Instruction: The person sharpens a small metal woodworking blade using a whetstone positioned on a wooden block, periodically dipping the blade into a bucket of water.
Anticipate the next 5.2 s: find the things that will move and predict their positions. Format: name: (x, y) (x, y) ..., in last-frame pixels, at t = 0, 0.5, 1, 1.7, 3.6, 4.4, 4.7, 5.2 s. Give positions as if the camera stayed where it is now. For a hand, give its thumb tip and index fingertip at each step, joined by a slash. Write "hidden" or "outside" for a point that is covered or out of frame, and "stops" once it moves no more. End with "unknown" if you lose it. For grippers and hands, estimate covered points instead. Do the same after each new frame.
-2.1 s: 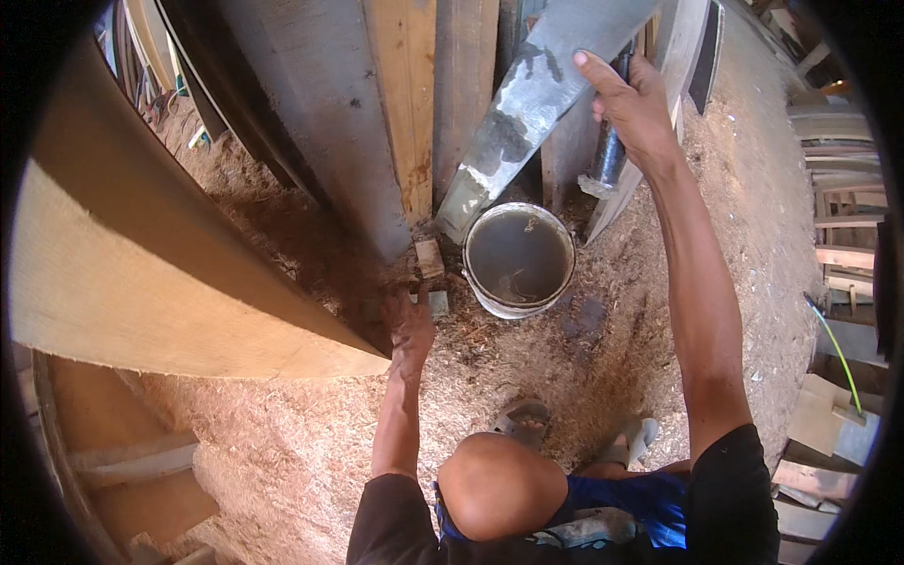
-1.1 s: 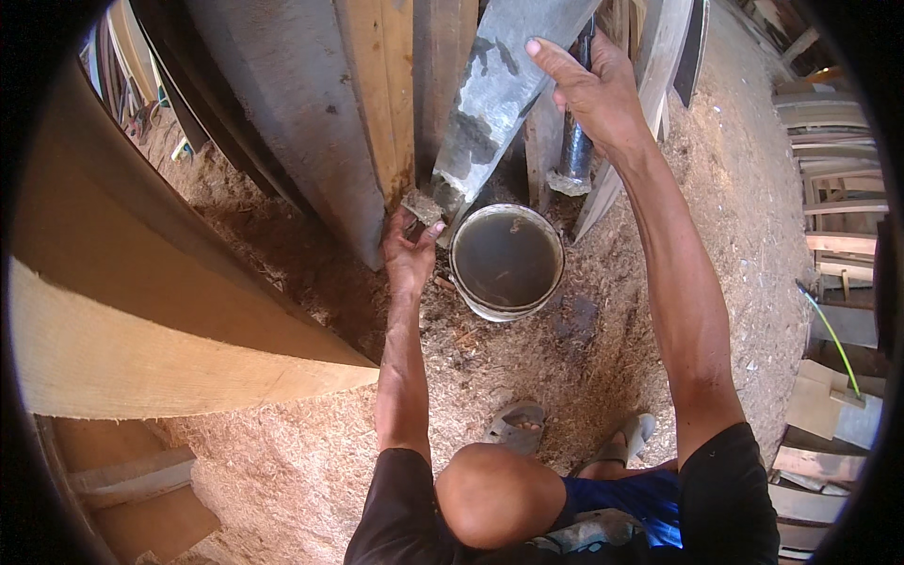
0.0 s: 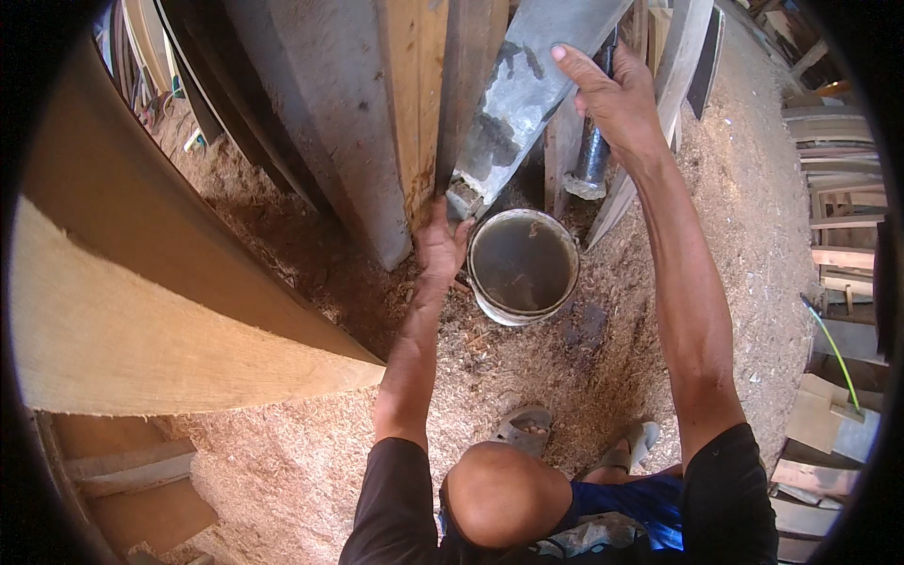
metal chisel with dark handle: (597, 120) (582, 114) (579, 110) (631, 127) (573, 94) (608, 257) (617, 286) (593, 309)
small gray-green whetstone: (463, 199) (463, 198) (455, 199) (464, 226) (455, 206) stops
gray plank with dark wet stains: (525, 85) (513, 76) (512, 72) (551, 81) (509, 57) (476, 61) stops
left hand: (467, 220)/(443, 194) (484, 222)/(437, 200) (468, 228)/(430, 192) (455, 207)/(439, 175) (461, 235)/(439, 217) (524, 257)/(525, 241) (534, 250)/(519, 238) (550, 232)/(522, 196)
right hand: (555, 52)/(559, 47) (534, 42)/(542, 36) (527, 42)/(537, 33) (588, 72)/(581, 56) (534, 30)/(541, 53) (611, 270)/(604, 233) (630, 306)/(624, 278) (608, 330)/(604, 303)

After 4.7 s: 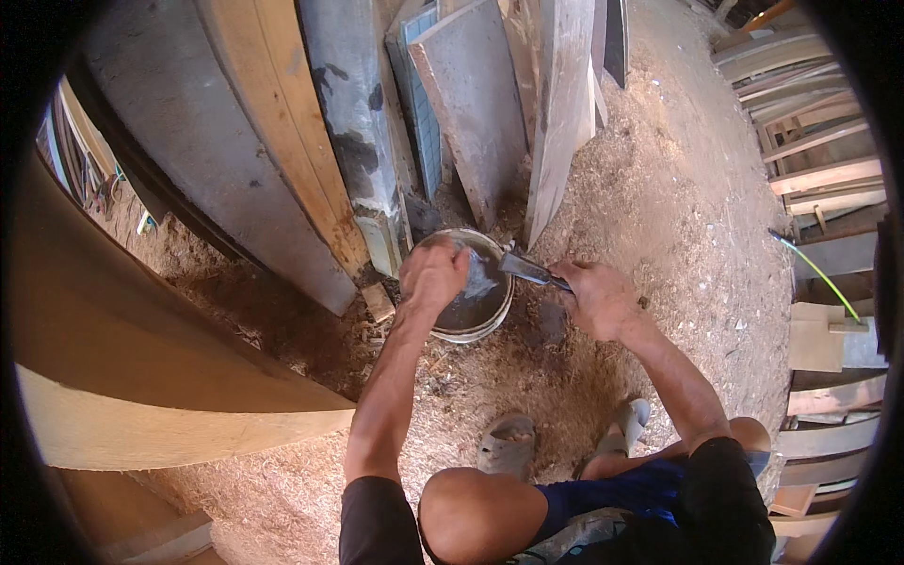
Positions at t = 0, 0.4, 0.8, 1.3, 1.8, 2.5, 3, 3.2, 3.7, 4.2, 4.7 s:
metal chisel with dark handle: (554, 281) (530, 312) (543, 317) (523, 346) (565, 306) (706, 323) (690, 330) (655, 364) (749, 439) (769, 423) (753, 471)
white plastic bucket: (460, 285) (460, 285) (460, 285) (460, 285) (453, 286) (459, 284) (448, 290) (439, 298) (471, 306) stops
left hand: (464, 267)/(449, 258) (472, 246)/(437, 218) (480, 276)/(473, 262) (466, 273)/(469, 280) (458, 298)/(450, 282) (467, 311)/(450, 299) (431, 312)/(418, 304) (427, 321)/(413, 302) (403, 503)/(370, 481) outside outside
right hand: (572, 298)/(559, 272) (550, 329)/(540, 304) (542, 311)/(521, 314) (523, 346)/(510, 354) (563, 308)/(551, 292) (708, 310)/(692, 308) (691, 327)/(669, 324) (656, 363)/(643, 361) (742, 449)/(737, 454) (765, 433)/(759, 430) (754, 489)/(754, 477)

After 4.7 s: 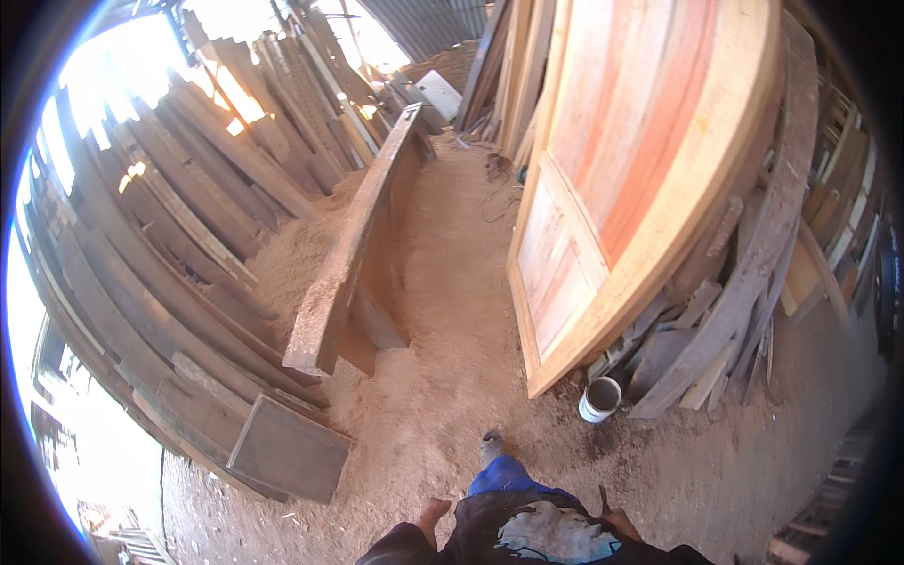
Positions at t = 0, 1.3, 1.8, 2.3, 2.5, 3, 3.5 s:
metal chisel with dark handle: (606, 508) (436, 306) (420, 262) (408, 238) (413, 237) (417, 218) (369, 192)
left hand: (450, 501)/(444, 507) (439, 309)/(442, 312) (416, 262)/(418, 266) (395, 232)/(397, 237) (393, 236)/(400, 241) (420, 217)/(421, 219) (368, 193)/(366, 195)
right hand: (600, 515)/(603, 519) (449, 319)/(445, 302) (430, 266)/(431, 257) (416, 245)/(420, 244) (417, 246)/(423, 246) (426, 216)/(432, 218) (480, 230)/(484, 236)

